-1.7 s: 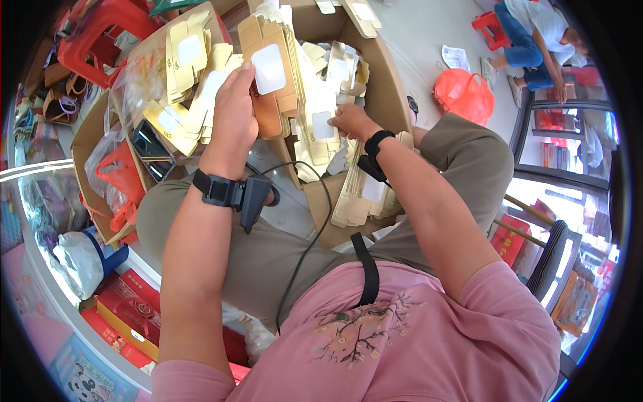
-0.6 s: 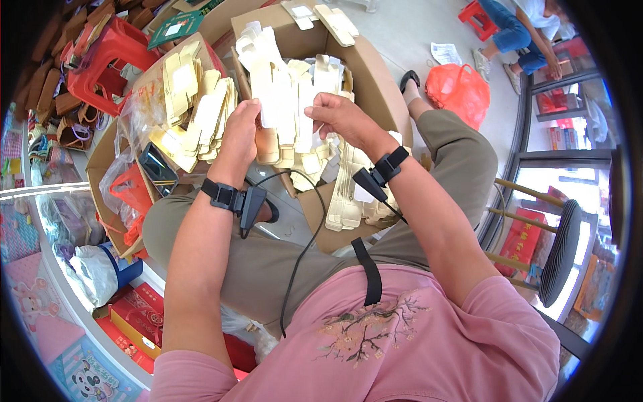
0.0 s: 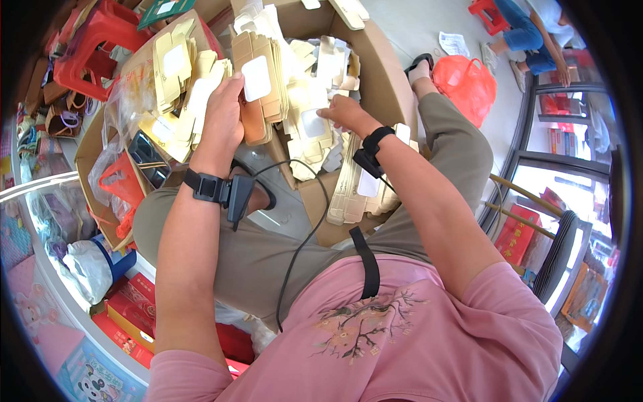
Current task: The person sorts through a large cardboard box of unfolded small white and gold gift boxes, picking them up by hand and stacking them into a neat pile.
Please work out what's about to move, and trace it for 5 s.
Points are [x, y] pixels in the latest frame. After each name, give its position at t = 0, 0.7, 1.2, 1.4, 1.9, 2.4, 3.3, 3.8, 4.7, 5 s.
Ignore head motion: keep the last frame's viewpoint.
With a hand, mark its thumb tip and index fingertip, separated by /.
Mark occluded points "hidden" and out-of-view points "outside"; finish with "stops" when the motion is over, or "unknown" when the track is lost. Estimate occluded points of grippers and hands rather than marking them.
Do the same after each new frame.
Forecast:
stack of flat gold gift boxes: [259, 86] [261, 91] [263, 92] [263, 95] [272, 98] [261, 92] [267, 97] [275, 102] [260, 90] [261, 91]
flat gold window box: [311, 123] [310, 123] [313, 121] [308, 110] [274, 93] hidden hidden hidden hidden hidden
flat gold window box: hidden hidden hidden hidden hidden [312, 123] [306, 106] [277, 94] hidden hidden
left hand: [239, 74]/[252, 74] [243, 77]/[253, 78] [242, 80]/[252, 81] [242, 82]/[253, 82] [254, 84]/[266, 85] [241, 77]/[253, 76] [247, 83]/[259, 84] [253, 85]/[267, 84] [238, 78]/[248, 74] [238, 79]/[250, 77]
right hand: [318, 114]/[331, 115] [322, 117]/[331, 117] [326, 117]/[330, 118] [321, 108]/[326, 109] [302, 94]/[307, 97] [319, 116]/[330, 118] [319, 103]/[324, 105] [300, 91]/[304, 96] [325, 119]/[332, 123] [322, 114]/[328, 116]

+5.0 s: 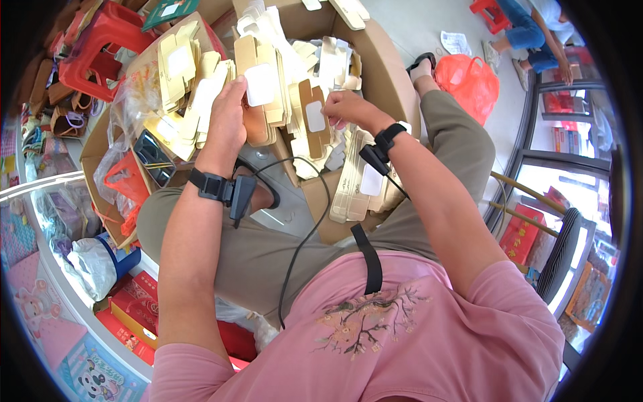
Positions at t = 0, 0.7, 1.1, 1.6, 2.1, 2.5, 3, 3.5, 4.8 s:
stack of flat gold gift boxes: [263, 90] [274, 99] [279, 101] [268, 92] [264, 93] [266, 93] [268, 97] [278, 102] [259, 96]
flat gold window box: [314, 117] [299, 95] [279, 97] hidden hidden hidden hidden hidden hidden
flat gold window box: hidden hidden hidden [314, 121] [318, 122] [316, 117] [316, 86] [281, 97] hidden
left hand: [241, 78]/[253, 77] [254, 84]/[267, 86] [262, 87]/[274, 86] [248, 76]/[265, 77] [243, 79]/[259, 81] [246, 78]/[260, 77] [254, 84]/[266, 87] [263, 87]/[277, 87] [240, 82]/[254, 78]
right hand: [324, 113]/[330, 115] [311, 93]/[322, 98] [302, 94]/[312, 99] [320, 100]/[331, 103] [327, 118]/[334, 121] [329, 112]/[333, 115] [342, 79]/[345, 85] [298, 92]/[306, 99] [336, 101]/[341, 103]

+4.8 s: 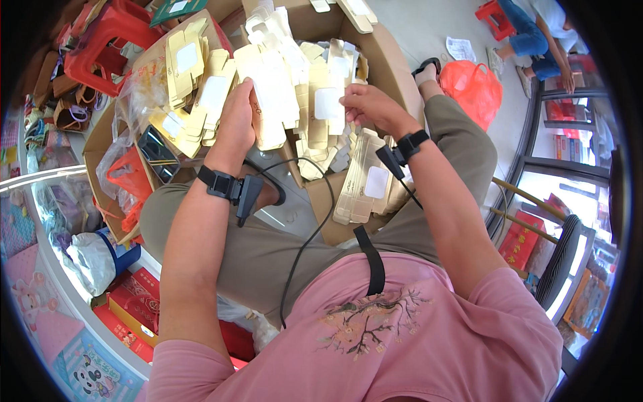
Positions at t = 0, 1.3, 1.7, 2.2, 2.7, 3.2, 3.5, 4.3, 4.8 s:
stack of flat gold gift boxes: [268, 94] [270, 95] [273, 95] [274, 94] [283, 101] [277, 100] [273, 97] [275, 98] [287, 103]
flat gold window box: hidden [320, 122] [322, 124] [336, 93] [295, 94] hidden hidden hidden hidden
flat gold window box: hidden hidden hidden hidden hidden [318, 119] [319, 122] [331, 95] [297, 95]
left hand: [250, 79]/[264, 77] [252, 75]/[266, 76] [254, 76]/[267, 78] [260, 77]/[272, 78] [266, 83]/[281, 85] [264, 81]/[274, 80] [258, 77]/[269, 77] [261, 78]/[272, 81] [269, 82]/[285, 83]
right hand: [344, 103]/[349, 106] [327, 116]/[339, 119] [329, 121]/[339, 124] [351, 91]/[358, 98] [322, 89]/[332, 96] [314, 86]/[323, 98] [323, 115]/[336, 117] [345, 91]/[350, 94] [314, 88]/[321, 94]

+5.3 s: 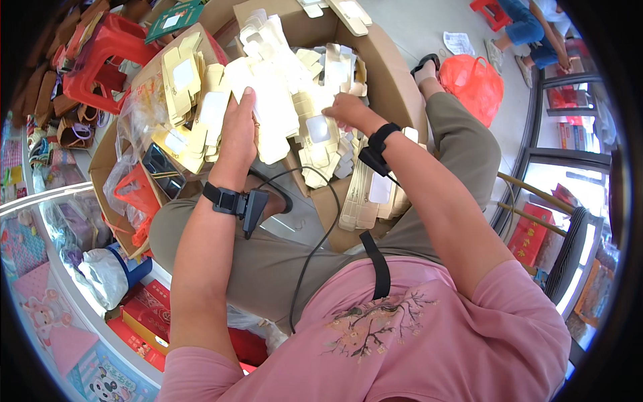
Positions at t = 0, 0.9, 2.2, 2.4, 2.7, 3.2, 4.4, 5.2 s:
flat gold window box: [318, 129] [317, 115] hidden hidden hidden hidden hidden hidden
flat gold window box: hidden hidden [314, 129] [315, 129] [314, 129] [329, 77] hidden hidden
right hand: [320, 111]/[331, 115] [329, 115]/[336, 116] [320, 123]/[331, 118] [319, 128]/[331, 121] [323, 125]/[331, 120] [343, 68]/[348, 71] [321, 130]/[331, 124] [318, 129]/[329, 122]

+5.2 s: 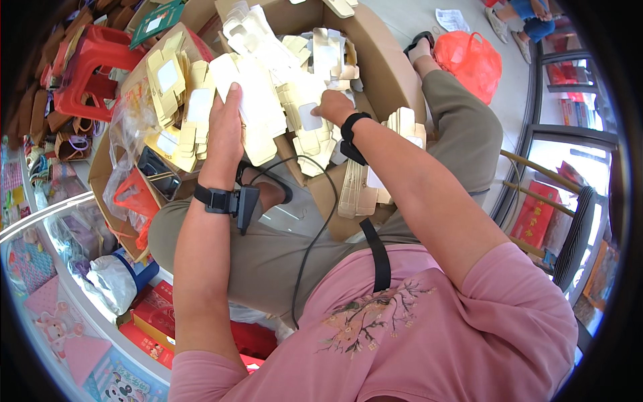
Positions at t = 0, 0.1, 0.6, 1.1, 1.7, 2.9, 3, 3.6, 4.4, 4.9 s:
flat gold window box: [309, 117] [308, 117] [312, 77] [267, 99] hidden hidden hidden hidden hidden hidden
flat gold window box: hidden hidden hidden [306, 121] [308, 117] [319, 84] [317, 73] [258, 100] hidden hidden
left hand: [233, 85]/[242, 82] [233, 85]/[242, 82] [239, 84]/[246, 79] [246, 82]/[257, 79] [230, 80]/[240, 77] [237, 80]/[245, 75] [241, 81]/[249, 75] [239, 82]/[249, 78] [245, 82]/[252, 77] [241, 84]/[246, 78]
right hand: [312, 116]/[323, 107] [314, 115]/[324, 108] [327, 68]/[333, 70] [280, 83]/[288, 85] [312, 112]/[323, 108] [334, 72]/[337, 74] [337, 60]/[340, 63] [289, 78]/[295, 82] [317, 111]/[328, 102] [310, 112]/[330, 96]

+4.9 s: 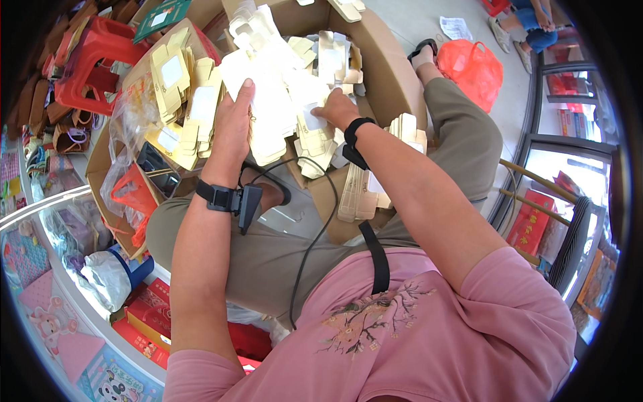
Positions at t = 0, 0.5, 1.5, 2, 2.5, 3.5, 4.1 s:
stack of flat gold gift boxes: [261, 107] [262, 106] [259, 105] [282, 110] [285, 109] [218, 91] [221, 94]
pile of flat gold gift boxes: [202, 108] [202, 108] [202, 108] [202, 108] [202, 108] [202, 108] [213, 124]
flat gold window box: [314, 117] [314, 112] [315, 100] [299, 99] hidden hidden hidden
left hand: [248, 82]/[252, 76] [249, 82]/[258, 79] [248, 82]/[253, 75] [267, 83]/[282, 80] [271, 86]/[275, 86] [194, 107]/[196, 121] [207, 99]/[203, 119]
right hand: [314, 114]/[334, 99] [311, 102]/[322, 80] [328, 79]/[329, 73] [315, 63]/[314, 58] [284, 77]/[292, 77] [217, 76]/[216, 72] [225, 79]/[227, 80]

